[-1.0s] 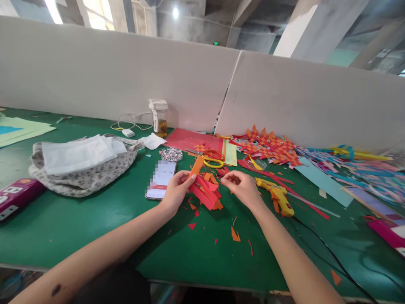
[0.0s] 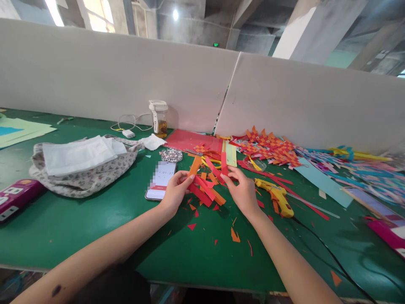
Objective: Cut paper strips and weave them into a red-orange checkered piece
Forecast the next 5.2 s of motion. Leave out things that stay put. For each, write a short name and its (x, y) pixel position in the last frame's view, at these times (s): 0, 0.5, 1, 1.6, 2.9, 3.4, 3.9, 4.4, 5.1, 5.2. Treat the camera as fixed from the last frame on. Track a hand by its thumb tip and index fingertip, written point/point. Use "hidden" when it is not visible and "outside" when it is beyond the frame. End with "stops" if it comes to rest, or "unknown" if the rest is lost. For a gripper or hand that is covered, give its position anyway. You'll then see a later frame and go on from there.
red and orange woven paper piece: (199, 184) (199, 186) (200, 188) (203, 194) (206, 200) stops
folded red paper strip: (224, 165) (226, 172) (227, 165) (224, 170) (230, 186) (230, 191) (223, 192) (225, 197) (233, 204) (233, 204)
left hand: (195, 174)/(193, 177) (198, 177)/(195, 178) (199, 178)/(195, 180) (204, 182)/(199, 185) (208, 190)/(204, 191) (208, 190)/(203, 191) (207, 189)/(202, 189) stops
right hand: (223, 174)/(224, 171) (230, 169)/(232, 164) (227, 171)/(231, 166) (226, 172)/(226, 172) (224, 173)/(225, 172) (221, 175)/(221, 175) (220, 179)/(221, 175) (220, 175)/(218, 178) (223, 170)/(215, 173) (223, 171)/(215, 173)

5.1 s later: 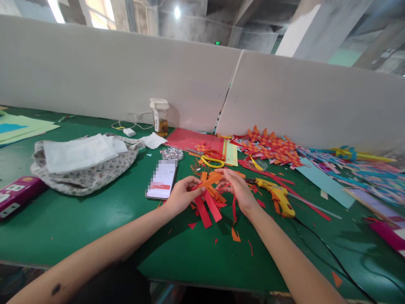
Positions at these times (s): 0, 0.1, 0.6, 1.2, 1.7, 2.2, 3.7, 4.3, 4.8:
red and orange woven paper piece: (206, 197) (206, 197) (206, 196) (205, 195) (207, 200) (207, 197) (208, 197) (204, 185) (203, 181)
folded red paper strip: (234, 203) (234, 204) (237, 195) (225, 184) (221, 191) (214, 184) (218, 194) (209, 175) (209, 169)
left hand: (208, 187)/(201, 187) (208, 188)/(202, 187) (207, 187)/(201, 186) (206, 186)/(200, 186) (208, 191)/(203, 191) (208, 187)/(202, 187) (207, 185)/(201, 186) (198, 175)/(194, 176) (194, 172)/(190, 175)
right hand: (224, 169)/(216, 172) (224, 170)/(216, 172) (225, 178)/(225, 171) (231, 169)/(231, 166) (222, 175)/(221, 171) (211, 186)/(214, 177) (209, 191)/(210, 186) (213, 184)/(215, 172) (220, 180)/(219, 173)

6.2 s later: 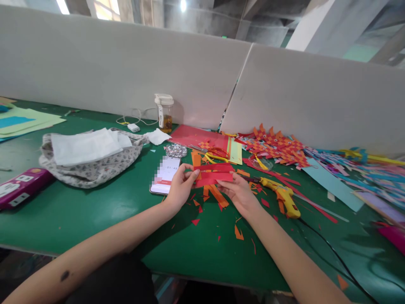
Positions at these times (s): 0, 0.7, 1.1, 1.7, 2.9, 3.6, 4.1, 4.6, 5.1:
red and orange woven paper piece: (209, 175) (209, 174) (208, 169) (214, 170) (220, 178) (221, 180) stops
folded red paper strip: (213, 167) (212, 166) (208, 157) (215, 162) (223, 170) (223, 172) stops
left hand: (200, 169)/(194, 172) (201, 169)/(195, 173) (195, 166)/(190, 169) (201, 170)/(196, 173) (206, 175)/(201, 177) (212, 180)/(203, 180) (206, 173)/(202, 177) (206, 173)/(201, 176) (212, 183)/(203, 176)
right hand: (218, 181)/(220, 173) (215, 180)/(215, 176) (207, 184)/(207, 183) (204, 185)/(204, 185) (215, 179)/(215, 175) stops

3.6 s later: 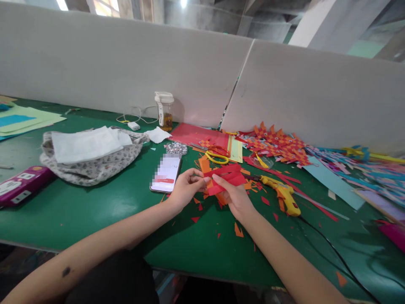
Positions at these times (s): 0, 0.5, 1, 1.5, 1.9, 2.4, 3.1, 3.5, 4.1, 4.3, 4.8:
red and orange woven paper piece: (221, 178) (221, 179) (222, 180) (223, 178) (213, 170) (213, 168) (216, 172) stops
folded red paper strip: (223, 170) (224, 172) (225, 172) (226, 170) (213, 160) (210, 160) (217, 165) (216, 164) (218, 167) (218, 165) (216, 164)
left hand: (212, 178)/(203, 178) (206, 171)/(203, 175) (207, 171)/(201, 174) (212, 181)/(203, 174) (209, 177)/(197, 174) (210, 179)/(207, 174) (210, 177)/(207, 175) (210, 178)/(208, 178) (207, 176)/(203, 177) stops

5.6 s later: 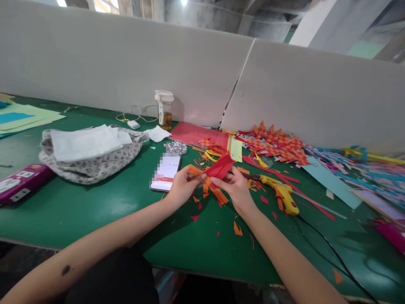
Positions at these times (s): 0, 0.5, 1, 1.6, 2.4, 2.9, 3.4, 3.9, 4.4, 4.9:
red and orange woven paper piece: (215, 171) (217, 171) (216, 171) (216, 170) (216, 169) (214, 168) (215, 170) (215, 170) (216, 170) (220, 179)
left hand: (208, 174)/(203, 176) (209, 176)/(204, 177) (208, 174)/(203, 175) (206, 172)/(203, 175) (211, 179)/(203, 178) (210, 178)/(199, 177) (211, 180)/(204, 176) (213, 185)/(204, 175) (208, 176)/(202, 169) (209, 182)/(207, 177)
right hand: (215, 177)/(220, 166) (216, 177)/(222, 169) (212, 181)/(217, 167) (214, 178)/(219, 168) (214, 178)/(219, 168) (214, 179)/(220, 167) (215, 177)/(220, 167) (215, 176)/(221, 168) (224, 171)/(227, 167) (224, 174)/(228, 164)

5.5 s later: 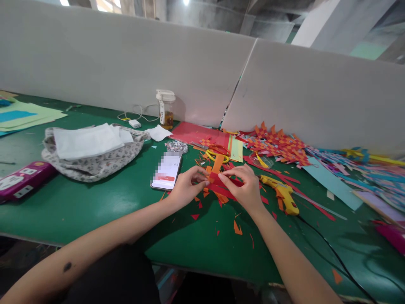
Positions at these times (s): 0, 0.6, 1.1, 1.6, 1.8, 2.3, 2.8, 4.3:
red and orange woven paper piece: (220, 182) (221, 191) (220, 194) (220, 194) (220, 194) (216, 188) (216, 189) (210, 171)
left hand: (209, 182)/(207, 176) (215, 191)/(211, 182) (214, 185)/(212, 185) (216, 190)/(213, 188) (215, 187)/(213, 189) (212, 178)/(211, 182) (212, 177)/(209, 181) (197, 161)/(195, 165)
right hand: (220, 175)/(222, 176) (217, 179)/(222, 182) (216, 181)/(219, 183) (215, 179)/(218, 181) (215, 181)/(217, 179) (214, 184)/(214, 185) (213, 185)/(215, 185) (222, 180)/(226, 183)

